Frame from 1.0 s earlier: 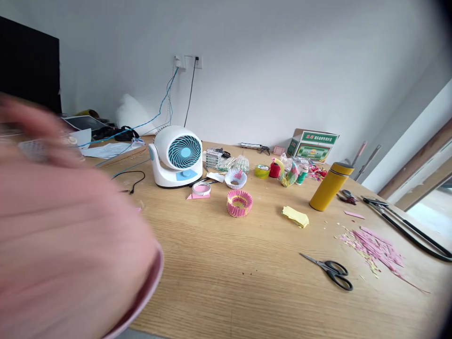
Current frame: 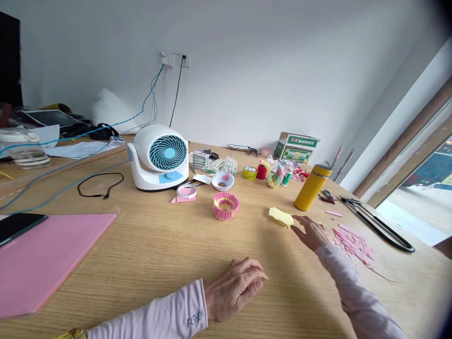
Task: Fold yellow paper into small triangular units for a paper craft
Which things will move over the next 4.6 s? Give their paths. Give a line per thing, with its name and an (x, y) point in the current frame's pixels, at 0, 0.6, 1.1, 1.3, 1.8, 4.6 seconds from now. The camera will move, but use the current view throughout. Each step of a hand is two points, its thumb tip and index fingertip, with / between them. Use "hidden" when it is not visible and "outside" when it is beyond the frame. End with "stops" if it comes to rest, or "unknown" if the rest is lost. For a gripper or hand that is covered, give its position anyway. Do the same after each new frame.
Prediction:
pink and yellow paper basket: (226, 205) (226, 205) (226, 205) (226, 205) (226, 205) (257, 185)
small black-handled scissors: (313, 261) (323, 248) stops
small bunch of yellow paper sheets: (280, 217) (278, 214) (282, 214) (281, 215) (284, 212) (216, 265)
left hand: (262, 287)/(271, 283) (260, 286)/(269, 285) (260, 291)/(269, 287) (260, 292)/(269, 287) (261, 294)/(268, 288) (252, 185)/(251, 183)
right hand: (295, 227)/(293, 219) (279, 218)/(279, 213) (281, 215)/(281, 210) (282, 215)/(280, 211) (289, 213)/(286, 214) (263, 195)/(260, 186)

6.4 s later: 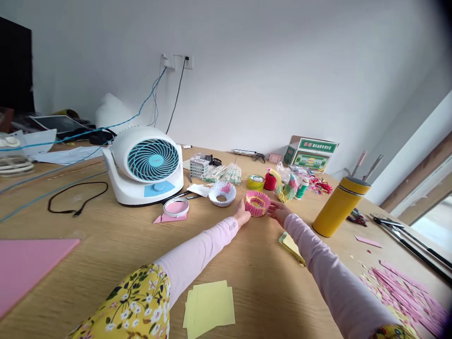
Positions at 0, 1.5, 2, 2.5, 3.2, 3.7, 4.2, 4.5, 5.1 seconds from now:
small bunch of yellow paper sheets: (209, 307) (227, 293) (228, 293) (223, 286) outside stops
single yellow paper slip: hidden hidden hidden hidden (241, 282) (233, 283) (235, 288) (237, 292) (235, 287)
left hand: (254, 210)/(251, 201) (227, 290)/(222, 287) (227, 285)/(227, 290) (218, 272)/(213, 283) (235, 296)/(236, 280) (230, 285)/(222, 295) (231, 293)/(237, 290) (225, 290)/(233, 293) (228, 289)/(226, 280)
right hand: (268, 212)/(266, 202) (238, 289)/(241, 297) (244, 282)/(239, 283) (246, 284)/(246, 292) (253, 276)/(253, 280) (245, 287)/(248, 288) (248, 287)/(249, 279) (251, 285)/(252, 284) (247, 289)/(245, 270)

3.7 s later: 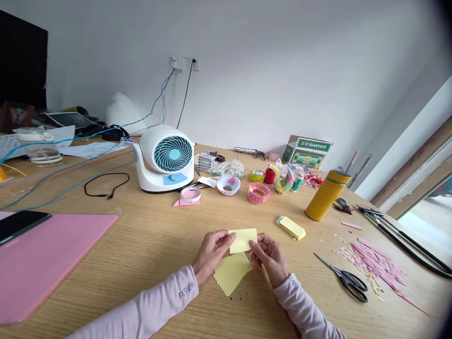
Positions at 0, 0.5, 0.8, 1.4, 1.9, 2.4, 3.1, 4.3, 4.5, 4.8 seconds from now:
left hand: (241, 239)/(234, 247) (242, 243)/(245, 245) (238, 241)/(243, 246) (240, 241)/(237, 240) (238, 238)/(240, 245) (246, 247)/(243, 250) (245, 249)/(243, 250) (243, 247)/(238, 246) (243, 247)/(240, 250) (240, 244)/(236, 247)
right hand: (251, 241)/(253, 246) (253, 241)/(253, 240) (255, 241)/(256, 243) (253, 243)/(250, 235) (250, 246)/(250, 244) (249, 245)/(249, 243) (247, 247)/(247, 242) (250, 246)/(253, 237) (245, 250)/(247, 240) (259, 241)/(258, 235)

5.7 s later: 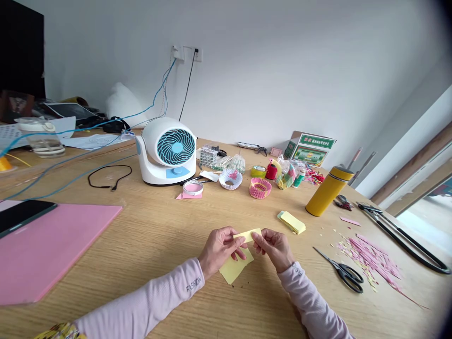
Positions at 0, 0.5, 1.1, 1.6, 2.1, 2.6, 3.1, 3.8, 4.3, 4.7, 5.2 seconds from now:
single yellow paper slip: (247, 235) (245, 235) (250, 223) (243, 227) (248, 235) (250, 245) (249, 238) stops
left hand: (247, 238)/(242, 243) (244, 236)/(240, 239) (243, 222)/(241, 221) (243, 225)/(241, 229) (249, 235)/(247, 244) (249, 236)/(247, 244) (253, 240)/(247, 240) (251, 240)/(243, 231) (251, 239)/(244, 230) (251, 238)/(248, 237) (249, 236)/(249, 236)
right hand: (253, 234)/(255, 246) (255, 234)/(255, 238) (255, 234)/(256, 244) (248, 240)/(249, 251) (250, 237)/(250, 240) (252, 237)/(251, 241) (256, 233)/(252, 232) (256, 233)/(250, 231) (256, 236)/(252, 232) stops

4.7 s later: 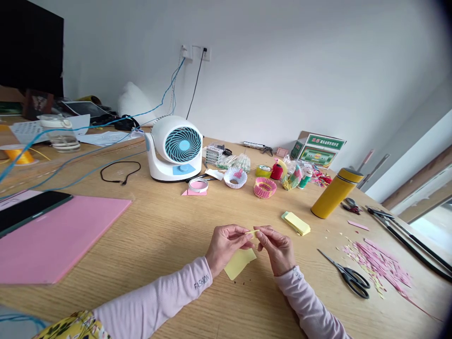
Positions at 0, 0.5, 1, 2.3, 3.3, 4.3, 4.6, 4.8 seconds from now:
single yellow paper slip: (252, 233) (254, 234) (253, 234) (250, 243) (254, 244) (248, 244) (242, 234) (247, 238)
left hand: (254, 236)/(251, 235) (252, 234)/(252, 233) (252, 234)/(252, 235) (256, 238)/(250, 244) (251, 236)/(256, 241) (253, 240)/(252, 237) (245, 231)/(241, 230) (248, 235)/(244, 233)
right hand: (257, 236)/(255, 232) (258, 237)/(255, 232) (257, 236)/(253, 234) (256, 237)/(255, 242) (260, 232)/(251, 235) (253, 233)/(248, 230) (249, 248)/(247, 229) (251, 244)/(245, 236)

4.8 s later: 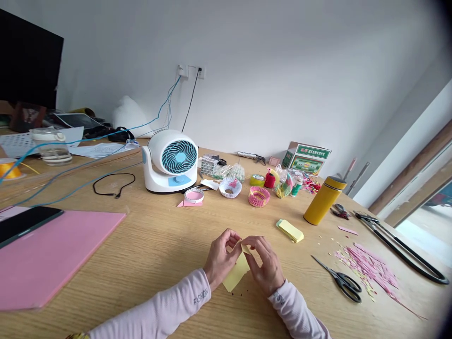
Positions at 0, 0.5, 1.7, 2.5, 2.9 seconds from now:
single yellow paper slip: (244, 247) (245, 241) (243, 236) (245, 232) (245, 232)
left hand: (245, 244)/(241, 243) (241, 233)/(245, 243) (247, 240)/(249, 246) stops
right hand: (248, 253)/(242, 245) (256, 250)/(245, 248) (251, 243)/(254, 243) (248, 243)/(251, 240) (248, 244)/(252, 239)

